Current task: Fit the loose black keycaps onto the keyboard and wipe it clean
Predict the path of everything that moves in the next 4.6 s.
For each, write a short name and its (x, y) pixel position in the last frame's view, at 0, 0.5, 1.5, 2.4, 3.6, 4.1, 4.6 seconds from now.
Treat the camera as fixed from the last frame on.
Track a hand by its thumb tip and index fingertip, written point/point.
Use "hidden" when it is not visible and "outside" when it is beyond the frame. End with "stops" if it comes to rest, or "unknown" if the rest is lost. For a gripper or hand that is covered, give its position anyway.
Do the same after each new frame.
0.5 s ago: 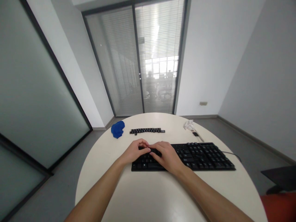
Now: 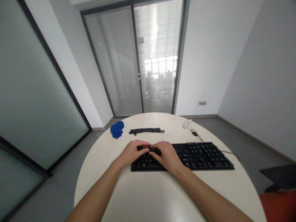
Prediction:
black keycap: (149, 147) (138, 150) (140, 151) (140, 152) hidden hidden hidden
black keycap: (135, 134) (135, 134) (135, 134) (135, 134) (135, 134) (142, 141) (143, 151)
left hand: (148, 149)/(150, 146) (140, 153)/(141, 151) (142, 151)/(141, 152) (140, 153)/(140, 148) (135, 136)/(136, 134) (140, 142)/(142, 141) (144, 152)/(145, 152)
right hand: (150, 153)/(151, 149) (151, 152)/(150, 151) (146, 167)/(141, 158) (146, 169)/(141, 159) (146, 169)/(142, 157) (147, 160)/(145, 149) (148, 160)/(146, 150)

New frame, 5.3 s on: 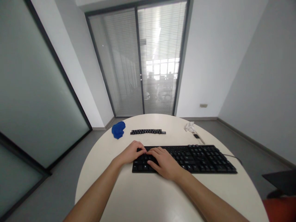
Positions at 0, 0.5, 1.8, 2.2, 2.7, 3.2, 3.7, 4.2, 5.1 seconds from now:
black keycap: (131, 134) (131, 134) (131, 134) (131, 133) (130, 136) (133, 141) (144, 146) (147, 150) (138, 145)
left hand: (147, 150)/(147, 154) (145, 152)/(145, 151) (132, 139)/(132, 133) (130, 138)/(132, 130) (129, 138)/(131, 137) (134, 143)/(134, 140) (144, 150)/(147, 146) (146, 153)/(152, 141) (138, 145)/(140, 143)
right hand: (149, 162)/(146, 155) (147, 163)/(145, 155) (148, 163)/(145, 155) (149, 163)/(145, 154) (149, 162)/(146, 153) (149, 162)/(146, 153) (149, 163)/(145, 151) (152, 155)/(147, 148) (153, 152)/(152, 151)

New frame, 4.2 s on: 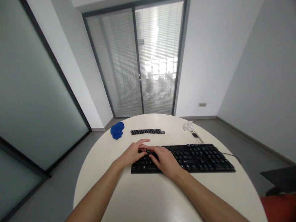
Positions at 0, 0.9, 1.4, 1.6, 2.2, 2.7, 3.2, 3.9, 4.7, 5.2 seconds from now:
black keycap: (145, 150) (136, 145) (135, 151) (135, 151) (135, 151) (135, 152) hidden hidden hidden hidden
black keycap: (132, 133) (132, 133) (132, 133) (132, 133) (132, 133) (132, 133) (132, 133) (132, 133) (132, 134) (129, 139)
left hand: (145, 154)/(151, 141) (137, 145)/(139, 144) (136, 152)/(136, 150) (136, 152)/(136, 151) (136, 151)/(136, 151) (137, 150)/(135, 149) (137, 150)/(138, 146) (134, 143)/(135, 140) (132, 139)/(133, 131) (129, 140)/(131, 138)
right hand: (151, 156)/(146, 149) (152, 153)/(151, 151) (151, 153)/(151, 151) (151, 153)/(150, 152) (151, 154)/(149, 153) (151, 154)/(149, 152) (146, 172)/(140, 159) unknown

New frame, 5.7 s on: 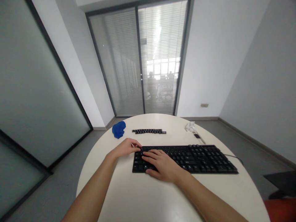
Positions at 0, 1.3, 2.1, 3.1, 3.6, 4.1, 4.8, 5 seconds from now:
black keycap: (136, 133) (136, 133) (136, 133) (136, 133) (137, 134) (137, 134) (143, 144) (143, 147)
left hand: (140, 150)/(142, 148) (141, 150)/(142, 150) (140, 151)/(140, 146) (134, 140)/(136, 128) (135, 138)/(136, 133) (138, 136)/(136, 132) (143, 146)/(144, 145) (143, 149)/(145, 148)
right hand: (147, 172)/(141, 158) (147, 172)/(141, 158) (147, 172)/(141, 159) (147, 172)/(142, 158) (147, 172)/(142, 158) (147, 172)/(142, 158) (147, 172)/(141, 158) (148, 166)/(145, 153)

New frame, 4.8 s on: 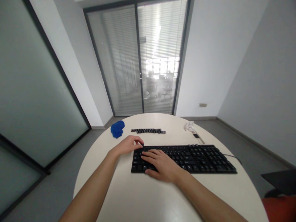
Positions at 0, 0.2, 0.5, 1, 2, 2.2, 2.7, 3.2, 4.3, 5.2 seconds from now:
black keycap: (142, 144) (142, 147) (142, 149) (142, 150) (142, 150) (142, 151) (143, 151) (142, 151) hidden hidden
left hand: (142, 146)/(143, 144) (142, 149)/(144, 148) (142, 151)/(145, 150) (141, 151)/(144, 151) (142, 151)/(144, 150) (141, 151)/(144, 150) (144, 151)/(144, 151) (144, 150)/(143, 150) (137, 137)/(138, 128) (137, 137)/(139, 134)
right hand: (146, 173)/(140, 158) (147, 166)/(144, 153) (148, 162)/(147, 154) stops

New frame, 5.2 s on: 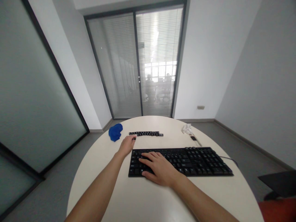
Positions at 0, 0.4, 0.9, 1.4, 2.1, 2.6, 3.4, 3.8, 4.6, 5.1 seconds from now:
black keycap: (134, 139) (138, 142) (142, 150) (143, 151) (144, 152) (143, 153) (143, 154) (143, 154) hidden hidden
left hand: (134, 140)/(137, 137) (139, 143)/(141, 140) (143, 152)/(145, 150) (144, 151)/(146, 150) (144, 153)/(146, 152) (143, 152)/(144, 152) (144, 154)/(144, 155) (146, 154)/(144, 155) (138, 140)/(139, 138) (137, 137)/(138, 133)
right hand: (143, 174)/(139, 161) (143, 176)/(139, 160) (146, 166)/(145, 154) stops

